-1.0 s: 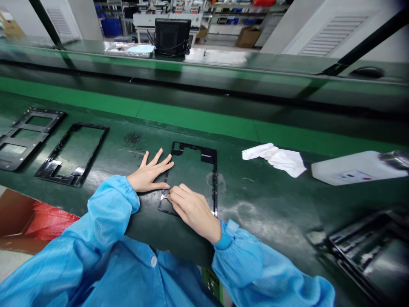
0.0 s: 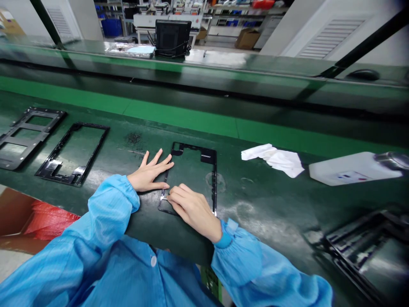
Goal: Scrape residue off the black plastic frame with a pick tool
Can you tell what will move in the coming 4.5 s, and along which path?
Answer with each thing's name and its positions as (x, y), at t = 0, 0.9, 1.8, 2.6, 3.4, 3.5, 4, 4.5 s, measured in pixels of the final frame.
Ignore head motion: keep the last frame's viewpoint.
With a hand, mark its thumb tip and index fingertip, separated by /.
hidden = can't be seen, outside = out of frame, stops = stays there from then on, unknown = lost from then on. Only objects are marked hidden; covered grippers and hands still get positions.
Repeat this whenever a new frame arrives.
metal pick tool: (167, 198) (168, 199) (165, 198) (166, 201) (167, 198) (167, 199) (166, 200) (165, 207)
right hand: (171, 199)/(170, 203) (172, 200)/(171, 202) (170, 200)/(169, 204) (170, 200)/(169, 204) (172, 199)/(170, 202) (172, 199)/(170, 203) (169, 201)/(170, 205) (169, 207)/(170, 211)

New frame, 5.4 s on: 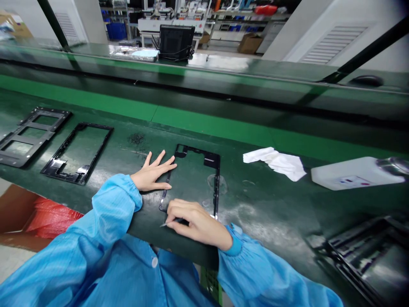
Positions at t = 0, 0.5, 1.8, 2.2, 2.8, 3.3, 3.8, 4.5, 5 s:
metal pick tool: (166, 224) (180, 186) (168, 201) stops
left hand: (170, 186)/(178, 164) (176, 180)/(174, 184) (171, 187)/(180, 165) unknown
right hand: (169, 221)/(171, 226) (184, 188)/(181, 189) (171, 202)/(169, 205) (171, 202)/(169, 205) (171, 203)/(168, 206) (173, 200)/(170, 204) stops

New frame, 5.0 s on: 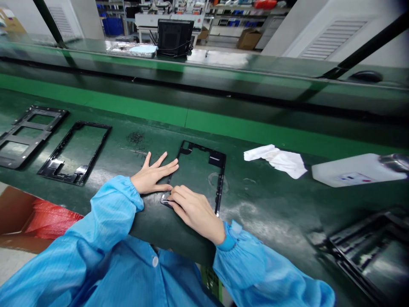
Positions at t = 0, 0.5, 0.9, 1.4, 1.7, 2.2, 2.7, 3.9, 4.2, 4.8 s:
black plastic frame: (196, 180) (196, 180) (195, 181) (195, 181) (196, 182) (196, 181) (196, 181) (196, 179) (205, 195) (203, 212)
metal pick tool: (167, 200) (167, 201) (168, 203) (171, 205) (174, 204) (177, 201) (187, 183) (195, 178) (186, 186) (183, 188)
right hand: (171, 201)/(170, 203) (170, 201)/(170, 204) (172, 202)/(172, 206) (175, 203)/(176, 207) (176, 202)/(178, 207) (179, 200)/(181, 206) (190, 185)/(189, 188) (193, 179)/(190, 177) (190, 188)/(185, 185) (189, 188)/(183, 187)

